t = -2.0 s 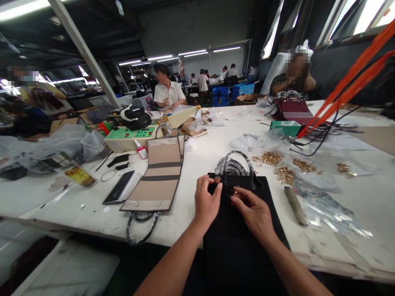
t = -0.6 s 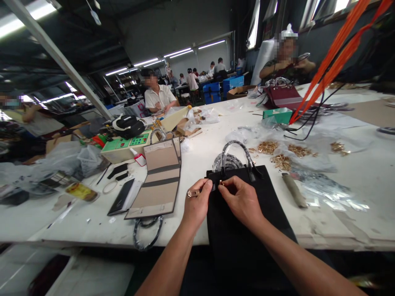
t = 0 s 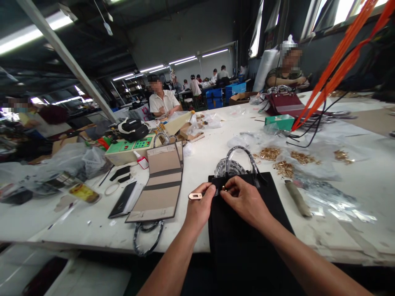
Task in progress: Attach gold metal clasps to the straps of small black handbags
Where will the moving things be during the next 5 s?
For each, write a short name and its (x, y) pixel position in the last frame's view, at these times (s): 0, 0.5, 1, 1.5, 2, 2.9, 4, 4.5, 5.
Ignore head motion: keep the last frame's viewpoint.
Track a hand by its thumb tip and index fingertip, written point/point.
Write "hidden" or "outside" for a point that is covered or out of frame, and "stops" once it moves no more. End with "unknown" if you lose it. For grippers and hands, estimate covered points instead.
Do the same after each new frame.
small black handbag with gold-tipped straps: (244, 226) (245, 227) (245, 229) (246, 228) (249, 226) (248, 210) hidden (254, 180) (254, 186)
small gold metal clasp: hidden hidden hidden hidden hidden hidden hidden (269, 193) (259, 190)
left hand: (214, 185)/(216, 190) (215, 188)/(217, 194) (217, 188)/(219, 193) (218, 187)/(219, 188) (221, 190)/(225, 190) (244, 216)/(250, 202) unknown
right hand: (223, 192)/(225, 190) (220, 191)/(222, 195) (222, 189)/(224, 194) (225, 193)/(226, 188) (226, 187)/(227, 190) (263, 165)/(257, 160) unknown

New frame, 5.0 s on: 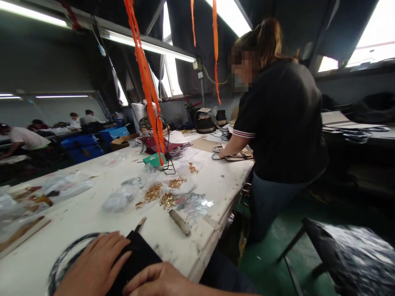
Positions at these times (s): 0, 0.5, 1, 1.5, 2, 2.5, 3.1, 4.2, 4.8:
small black handbag with gold-tipped straps: (133, 271) outside outside outside outside outside outside outside outside
small gold metal clasp: (119, 291) outside outside (131, 253) (138, 259) (139, 250) (127, 259) (119, 285) (134, 267)
left hand: (125, 254)/(128, 244) (131, 253)/(132, 251) (137, 254)/(140, 248) (117, 274)/(116, 260) (119, 276)/(111, 265) (118, 268)/(110, 264) (113, 263)/(98, 273) unknown
right hand: outside outside outside (125, 262)/(132, 249) (135, 267)/(137, 256) (136, 258)/(131, 255) (119, 281)/(127, 259) (118, 291)/(127, 280) outside

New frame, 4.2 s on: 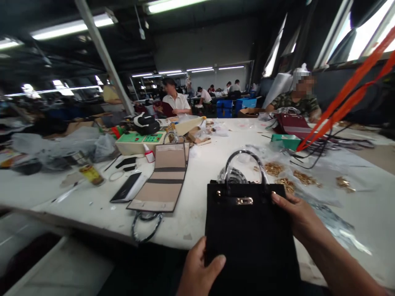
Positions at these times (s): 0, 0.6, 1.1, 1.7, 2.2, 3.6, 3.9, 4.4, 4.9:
small black handbag with gold-tipped straps: (250, 243) (237, 234) (251, 222) (251, 220) (254, 231) (249, 236) stops
small gold metal clasp: (218, 197) (208, 191) (228, 188) (228, 192) stops
small gold metal clasp: (273, 195) (273, 194) (273, 194) (272, 196) (271, 196) (252, 196) (251, 196) hidden hidden
small gold metal clasp: hidden hidden hidden (314, 179) (303, 183) (250, 196) stops
left hand: (225, 257)/(224, 241) (218, 222)/(214, 210) (238, 191)/(232, 190) (226, 187)/(232, 193) (225, 186)/(236, 193) (226, 192)/(235, 196) stops
right hand: (271, 197)/(267, 196) (259, 187)/(252, 190) (287, 181)/(283, 192) (313, 179)/(313, 182) (300, 186)/(297, 176) (254, 193)/(254, 192) (253, 194)/(251, 193) (253, 201)/(247, 197) (252, 199)/(247, 196)

